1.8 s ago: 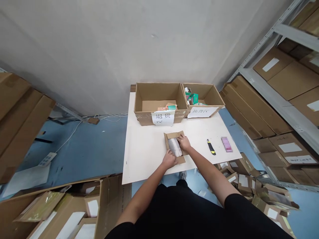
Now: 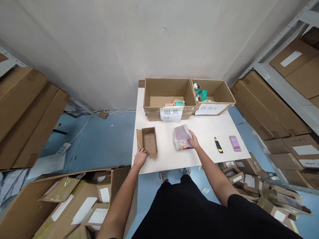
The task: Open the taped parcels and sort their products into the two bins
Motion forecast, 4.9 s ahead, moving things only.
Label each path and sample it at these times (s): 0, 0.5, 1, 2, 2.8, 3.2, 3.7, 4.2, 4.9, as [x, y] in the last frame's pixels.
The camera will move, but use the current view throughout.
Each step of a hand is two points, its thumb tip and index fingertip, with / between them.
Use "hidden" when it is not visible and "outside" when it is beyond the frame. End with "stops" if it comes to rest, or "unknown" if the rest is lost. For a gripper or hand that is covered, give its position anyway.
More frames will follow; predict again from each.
translucent white wrapping sheet: [181, 137] [181, 140] [176, 142] stops
stack of books with magenta cover: [184, 140] [189, 139] [187, 140] [204, 121] [210, 102] [208, 104] [191, 104] [182, 94] [177, 100]
left hand: [146, 155]/[149, 156] [173, 141]/[175, 136] [185, 146]/[182, 143] [205, 131]/[196, 118] [233, 116]/[224, 102] [217, 112]/[209, 101] [203, 110]/[195, 98] [177, 92]/[170, 82] unknown
right hand: [189, 140]/[188, 131] [183, 142]/[182, 137] [191, 152]/[187, 144] [222, 128]/[214, 118] [233, 114]/[229, 99] [237, 116]/[229, 104] [208, 107]/[208, 98] [196, 93]/[196, 91] [184, 146]/[183, 141]

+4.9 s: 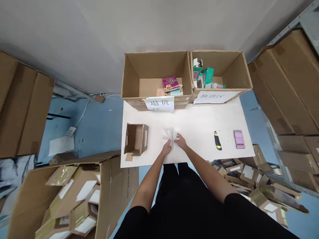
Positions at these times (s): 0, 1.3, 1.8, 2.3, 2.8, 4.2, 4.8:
small open cardboard box: [136, 139] [143, 142] [160, 148] [244, 152] outside hidden hidden
translucent white wrapping sheet: [171, 137] hidden [160, 139] [238, 144] outside hidden hidden

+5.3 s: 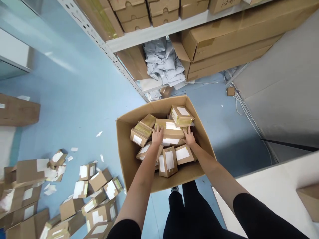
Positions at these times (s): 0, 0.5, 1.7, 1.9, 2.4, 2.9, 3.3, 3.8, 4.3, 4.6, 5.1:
long taped cardboard parcel: [171, 131] [170, 129] outside outside outside outside outside outside outside outside outside
left hand: [162, 136]/[163, 128] [157, 139]/[158, 128] outside outside outside outside outside outside outside outside outside
right hand: [183, 139]/[183, 129] [183, 140]/[184, 129] outside outside outside outside outside outside outside outside outside

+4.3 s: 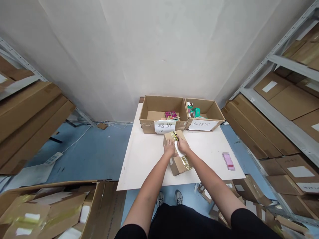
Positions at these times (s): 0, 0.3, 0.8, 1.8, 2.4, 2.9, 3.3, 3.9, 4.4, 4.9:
long taped cardboard parcel: [178, 152] [178, 153] [179, 153] [179, 151] [177, 151] [179, 154] [179, 152] [179, 152] [179, 151] [185, 152]
black and yellow utility knife: [176, 137] [176, 138] [178, 138] [199, 177] [200, 151] [205, 161] [204, 163] [206, 166] [200, 155] [196, 140]
left hand: [179, 157]/[174, 140] [178, 158]/[174, 140] [179, 158]/[174, 140] [178, 154]/[174, 138] [182, 159]/[178, 147] [184, 163]/[177, 151] [183, 163]/[177, 150] [184, 162]/[178, 150] [175, 147]/[173, 140] [178, 155]/[184, 151]
right hand: [178, 142]/[176, 136] [179, 142]/[177, 136] [179, 144]/[177, 138] [200, 179]/[196, 170] [192, 154]/[203, 148] [205, 157]/[204, 158] [202, 158]/[203, 161] [202, 164]/[205, 166] [193, 157]/[199, 157] [191, 145]/[197, 143]

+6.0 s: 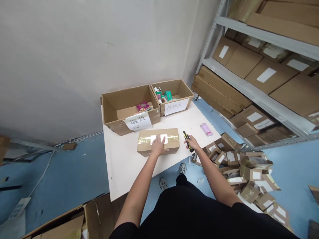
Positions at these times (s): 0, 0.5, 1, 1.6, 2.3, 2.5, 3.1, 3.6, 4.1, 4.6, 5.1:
long taped cardboard parcel: [159, 141] [159, 141] [159, 140] [174, 142] [156, 145] [161, 146] [156, 141] [156, 141] [161, 142] stops
black and yellow utility knife: [188, 141] [185, 141] [189, 146] [187, 130] [173, 147] [177, 147] [166, 148] [166, 140] [153, 128] [154, 129] [156, 132]
left hand: [170, 150]/[164, 137] [170, 149]/[165, 137] [169, 147]/[164, 136] [171, 146]/[165, 141] [147, 154]/[141, 150] [156, 156]/[154, 155] [153, 146]/[145, 131] [154, 152]/[153, 133] [167, 151]/[158, 135] stops
right hand: [184, 137]/[186, 137] [181, 138]/[182, 139] [185, 143]/[185, 145] [183, 126]/[186, 129] [170, 140]/[172, 145] [175, 139]/[175, 144] [162, 142]/[162, 145] [163, 135]/[162, 137] [153, 132]/[152, 125] [154, 130]/[153, 126] [154, 136]/[155, 130]

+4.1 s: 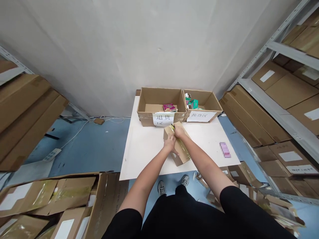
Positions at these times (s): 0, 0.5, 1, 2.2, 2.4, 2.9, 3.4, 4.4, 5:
long taped cardboard parcel: [178, 143] [178, 143] [179, 143] [183, 140] [181, 140] [181, 139] [182, 140] [180, 140] [192, 140]
black and yellow utility knife: [174, 127] [174, 128] [176, 133] [203, 147] [201, 137] [204, 144] [204, 145] [200, 143] [204, 142]
left hand: [181, 154]/[176, 136] [182, 153]/[176, 135] [181, 154]/[176, 136] [188, 152]/[178, 137] [189, 149]/[177, 140] [193, 146]/[189, 137] [193, 147]/[189, 137] [180, 135]/[174, 129] [189, 152]/[197, 142]
right hand: [173, 132]/[173, 125] [175, 130]/[174, 126] [173, 135]/[175, 130] [197, 142]/[205, 141] [194, 135]/[201, 131] [202, 140]/[200, 139] [201, 142]/[200, 141] [194, 140]/[199, 137] [197, 142]/[201, 136]

